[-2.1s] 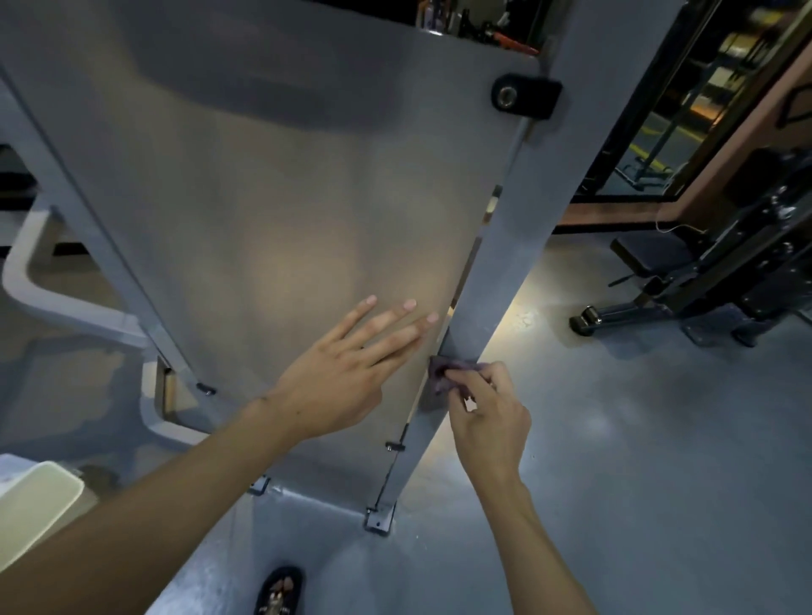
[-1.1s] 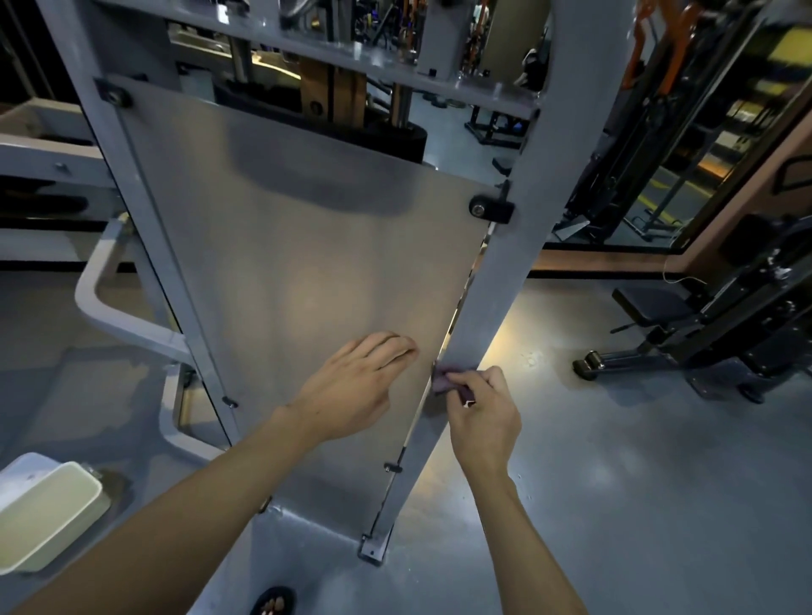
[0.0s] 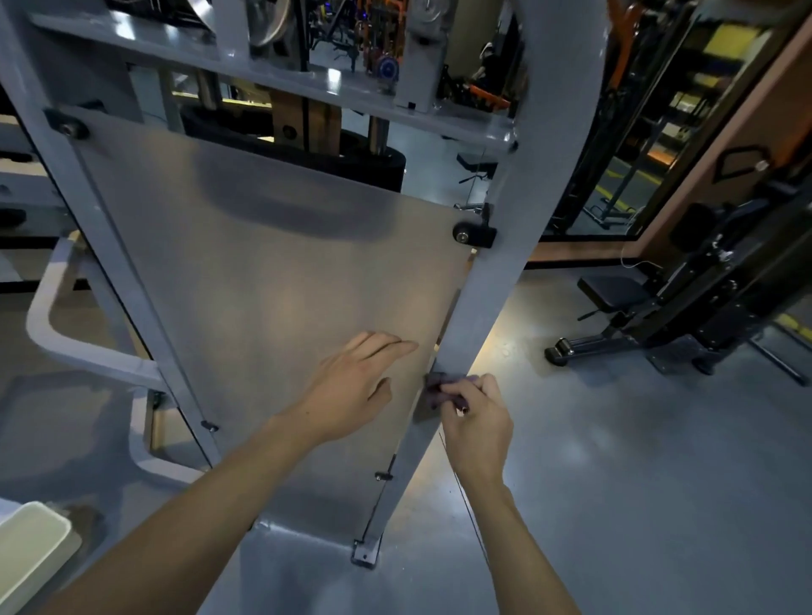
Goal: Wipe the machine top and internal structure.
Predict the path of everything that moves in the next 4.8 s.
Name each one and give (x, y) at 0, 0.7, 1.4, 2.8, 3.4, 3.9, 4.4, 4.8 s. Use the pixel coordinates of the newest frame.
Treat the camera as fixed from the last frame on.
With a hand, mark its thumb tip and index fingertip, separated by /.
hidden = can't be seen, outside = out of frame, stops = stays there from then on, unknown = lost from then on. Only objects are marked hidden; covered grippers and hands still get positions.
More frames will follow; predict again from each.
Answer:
purple cleaning cloth: (441, 388) (439, 392) (447, 382) (454, 365) (469, 326) (477, 319) (477, 316) (486, 296)
left hand: (381, 379)/(413, 343) (381, 346)/(406, 334) (388, 342)/(406, 327) (392, 339)/(408, 336) (394, 336)/(408, 335) (392, 337)/(407, 338) stops
right hand: (450, 408)/(439, 398) (443, 409)/(431, 395) (445, 399)/(434, 388) (458, 381)/(449, 367) (467, 339)/(463, 326) (472, 332)/(466, 322) (474, 330)/(470, 320) (485, 305)/(480, 295)

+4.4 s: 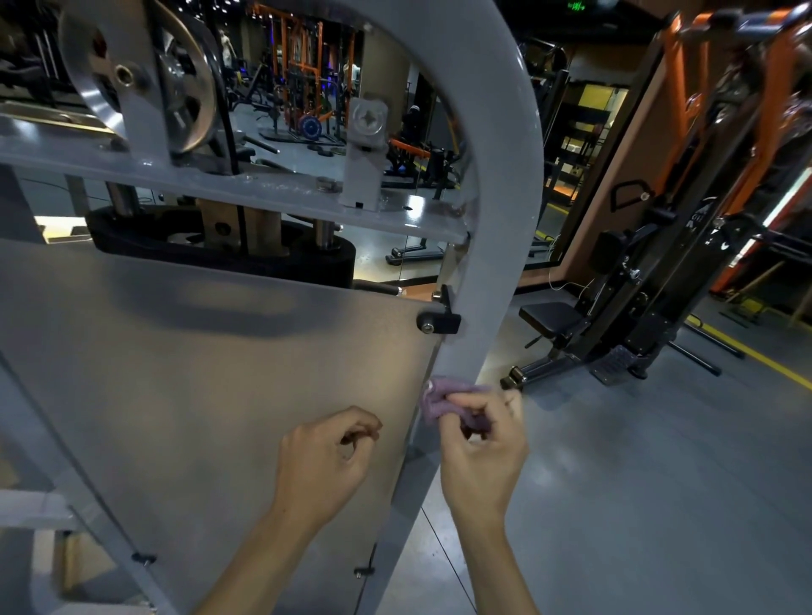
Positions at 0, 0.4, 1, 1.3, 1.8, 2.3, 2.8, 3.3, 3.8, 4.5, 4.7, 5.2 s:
purple cleaning cloth: (449, 398) (456, 379) (450, 402) (467, 350) (460, 371) (466, 358) (469, 335) (453, 304) (474, 292) (483, 301) (500, 259) (491, 271)
left hand: (363, 435)/(378, 431) (365, 441)/(380, 434) (364, 444)/(379, 432) (365, 437)/(380, 421) (368, 341)/(396, 304) (373, 344)/(401, 296) (374, 345)/(403, 296) (376, 340)/(401, 299) (380, 335)/(404, 296) (377, 336)/(407, 294) stops
right hand: (447, 412)/(443, 405) (456, 387)/(451, 381) (447, 411)/(441, 405) (458, 359)/(451, 352) (450, 385)/(441, 376) (457, 372)/(452, 358) (464, 359)/(474, 332) (458, 333)/(456, 297) (482, 317)/(479, 290) (488, 328)/(486, 297) (516, 285)/(495, 259) (507, 300)/(496, 267)

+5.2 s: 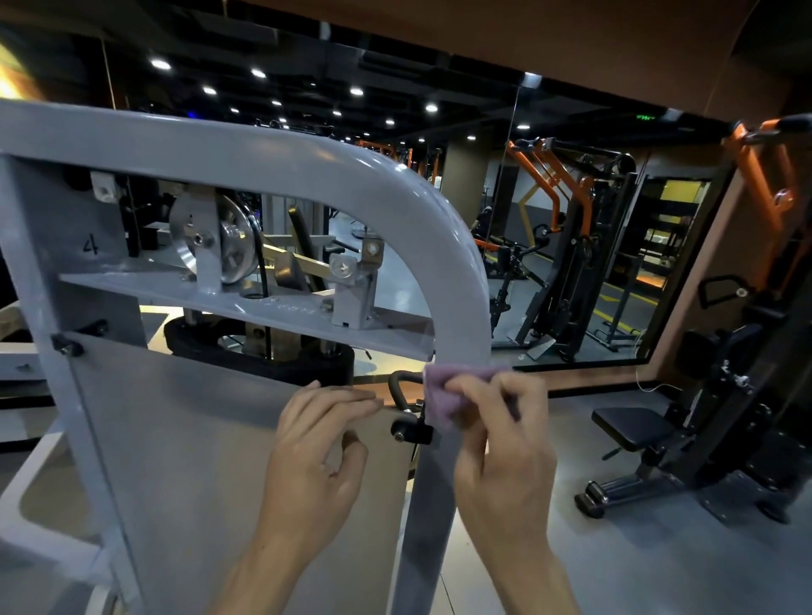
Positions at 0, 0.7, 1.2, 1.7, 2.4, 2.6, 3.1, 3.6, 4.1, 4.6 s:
purple cleaning cloth: (454, 388) (456, 352) (455, 327) (457, 335) (459, 352) (434, 242) (448, 298) (443, 295) (456, 285) (410, 222)
left hand: (352, 434)/(383, 403) (350, 439)/(378, 405) (353, 432)/(381, 405) (352, 437)/(382, 406) (350, 432)/(384, 404) (349, 437)/(384, 404) (341, 427)/(378, 405) (278, 322)/(309, 281) (336, 291)/(364, 258) (327, 281)/(360, 254)
right hand: (472, 417)/(456, 385) (472, 386)/(459, 354) (477, 368)/(459, 325) (485, 361)/(461, 328) (484, 381)/(460, 347) (461, 263)/(443, 237) (475, 325)/(450, 291) (468, 328)/(449, 290) (474, 312)/(449, 293) (419, 234)/(408, 240)

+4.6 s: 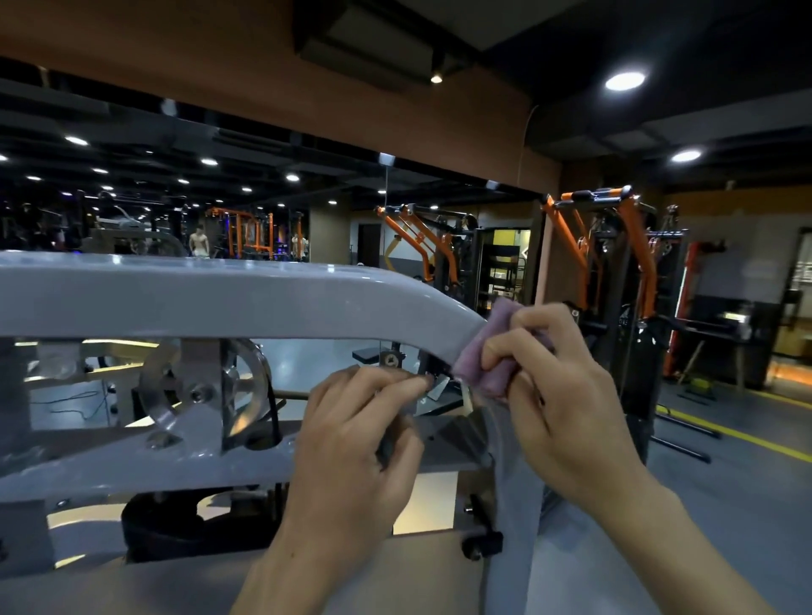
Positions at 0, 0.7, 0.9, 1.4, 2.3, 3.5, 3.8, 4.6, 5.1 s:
purple cleaning cloth: (490, 351) (481, 351) (421, 320) (445, 330) (379, 310) (113, 304) (247, 308) (168, 306) (39, 305)
left hand: (405, 420)/(426, 383) (411, 414)/(433, 384) (408, 418)/(432, 385) (406, 416)/(431, 390) (406, 442)/(435, 408) (170, 460)/(200, 412) (125, 460)/(158, 405) outside/(50, 429) outside
right hand: (508, 363)/(488, 366) (489, 356)/(484, 369) (427, 325)/(427, 340) (459, 332)/(455, 345) (378, 311)/(388, 328) (117, 304)/(141, 317) (240, 302)/(261, 324) (164, 309)/(192, 323) (37, 307)/(79, 320)

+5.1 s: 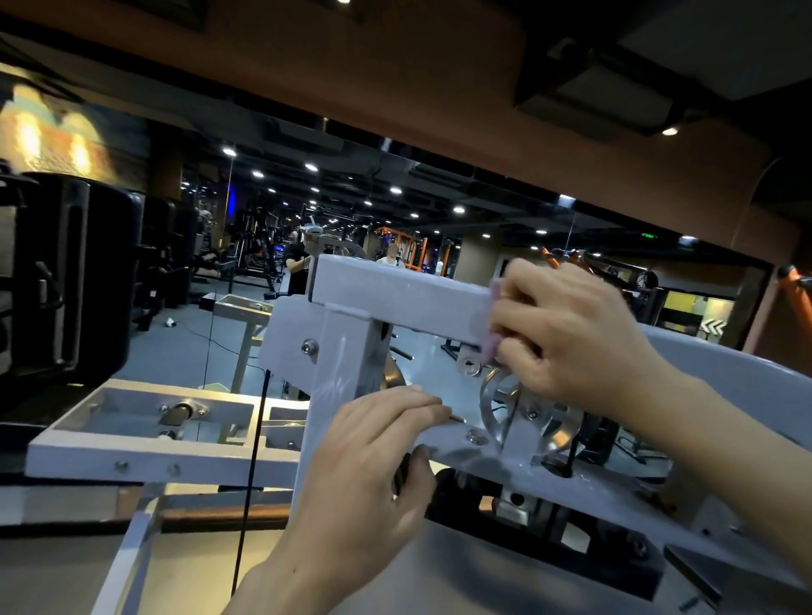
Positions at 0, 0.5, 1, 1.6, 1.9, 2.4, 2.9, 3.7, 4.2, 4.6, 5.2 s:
purple cleaning cloth: (494, 323) (428, 327) (514, 336) (545, 361) (546, 400) (487, 323) (357, 267) (353, 291) (288, 239) (334, 269) (352, 276)
left hand: (422, 454)/(450, 417) (413, 458)/(443, 418) (451, 453)/(472, 416) (599, 413)/(581, 399) (588, 416)/(552, 381) (495, 332)/(492, 317) (361, 269)/(349, 274) (341, 297)/(336, 292) (287, 238)/(281, 227) (317, 271)/(324, 250) (321, 272)/(352, 256)
right hand: (502, 326)/(508, 339) (438, 309)/(447, 320) (529, 328)/(532, 338) (568, 405)/(526, 377) (563, 461)/(541, 402) (531, 333)/(520, 296) (502, 304)/(495, 275) (504, 300)/(498, 287) stops

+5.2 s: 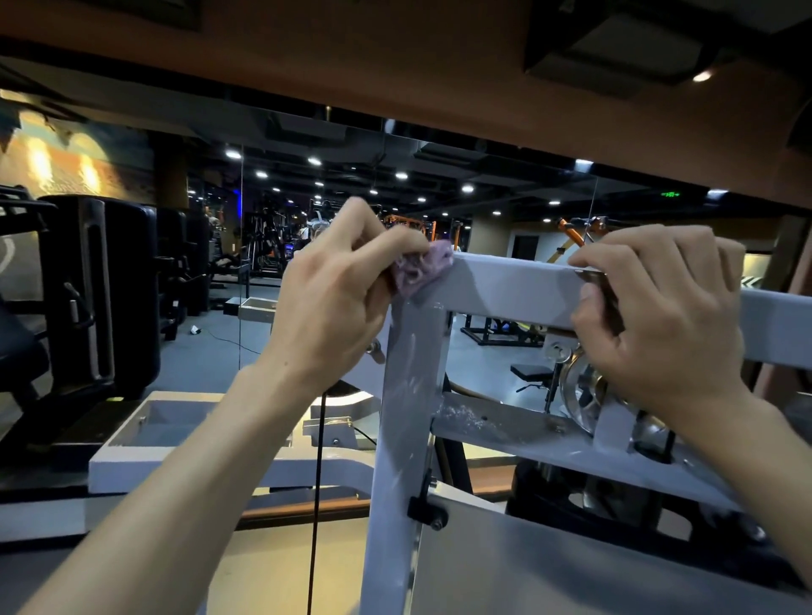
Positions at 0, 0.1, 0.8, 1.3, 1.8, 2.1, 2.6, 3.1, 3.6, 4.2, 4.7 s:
purple cleaning cloth: (421, 266) (421, 323) (419, 355) (412, 377) (410, 400) (415, 356) (444, 311) (451, 360) (434, 371) (405, 459) (401, 502)
left hand: (387, 265)/(418, 245) (389, 308)/(419, 295) (398, 341)/(421, 328) (387, 366)/(416, 353) (389, 399)/(416, 383) (397, 340)/(419, 333) (437, 320)/(440, 285) (447, 352)/(457, 337) (425, 364)/(434, 343) (371, 458)/(403, 432) (365, 505)/(399, 475)
right hand: (598, 278)/(591, 259) (599, 277)/(592, 255) (523, 353)/(508, 335) (467, 367)/(461, 375) (479, 349)/(465, 354) (490, 356)/(476, 353) (493, 369)/(479, 363) (492, 371)/(484, 367) (494, 373)/(486, 369) (486, 373)/(478, 375) (476, 370)/(469, 369)

